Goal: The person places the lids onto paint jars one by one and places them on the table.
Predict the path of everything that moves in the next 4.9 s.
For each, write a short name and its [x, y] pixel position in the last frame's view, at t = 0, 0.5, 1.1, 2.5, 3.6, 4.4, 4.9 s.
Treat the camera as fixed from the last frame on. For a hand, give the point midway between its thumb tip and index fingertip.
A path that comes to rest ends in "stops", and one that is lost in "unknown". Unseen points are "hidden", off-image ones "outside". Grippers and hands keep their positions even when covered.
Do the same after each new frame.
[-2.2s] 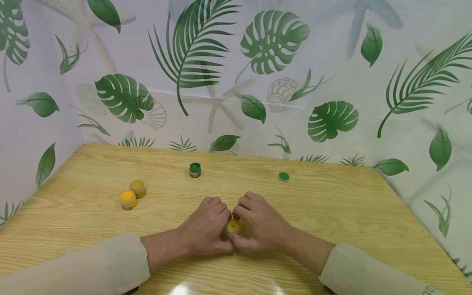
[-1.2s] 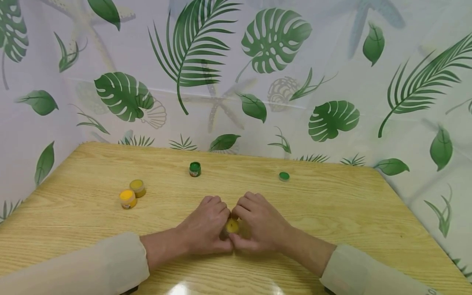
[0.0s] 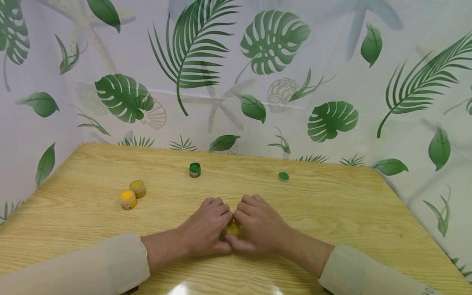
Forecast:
yellow paint jar: [232, 230] [209, 225] [185, 208] hidden hidden [157, 186] [157, 186]
yellow jar lid: [233, 228] [210, 221] [186, 204] hidden hidden [156, 181] [156, 181]
green paint jar: [195, 170] [195, 170] [195, 170] [195, 170] [193, 177] [199, 197] [207, 218]
green jar lid: [283, 176] [283, 176] [283, 176] [284, 176] [281, 177] [267, 193] [249, 213]
left hand: [238, 227] [218, 220] [197, 203] [202, 174] [200, 177] [208, 196] [215, 216]
right hand: [240, 224] [253, 210] [280, 190] [290, 175] [287, 177] [273, 193] [256, 211]

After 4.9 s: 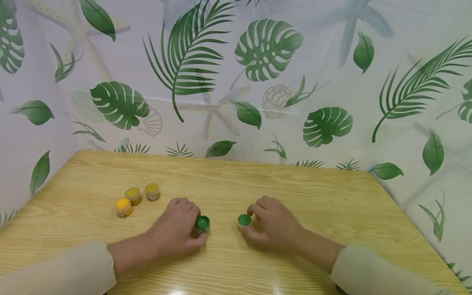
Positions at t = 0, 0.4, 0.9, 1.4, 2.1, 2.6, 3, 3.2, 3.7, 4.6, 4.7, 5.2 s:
green paint jar: [202, 225] [216, 238] [221, 236] [220, 236] [221, 241] [223, 241] [224, 242] [225, 244] [224, 241] stops
green jar lid: [244, 220] [236, 234] [239, 223] [237, 224] [225, 235] [225, 237] [226, 238] [228, 241] [225, 238] stops
left hand: [211, 222] [222, 235] [228, 232] [228, 231] [228, 236] [229, 237] [230, 240] [231, 242] [230, 236] [230, 241] [231, 241] [231, 235]
right hand: [252, 217] [245, 227] [247, 220] [245, 221] [236, 228] [235, 231] [235, 233] [237, 237] [235, 231] [237, 234] [237, 235] [235, 228]

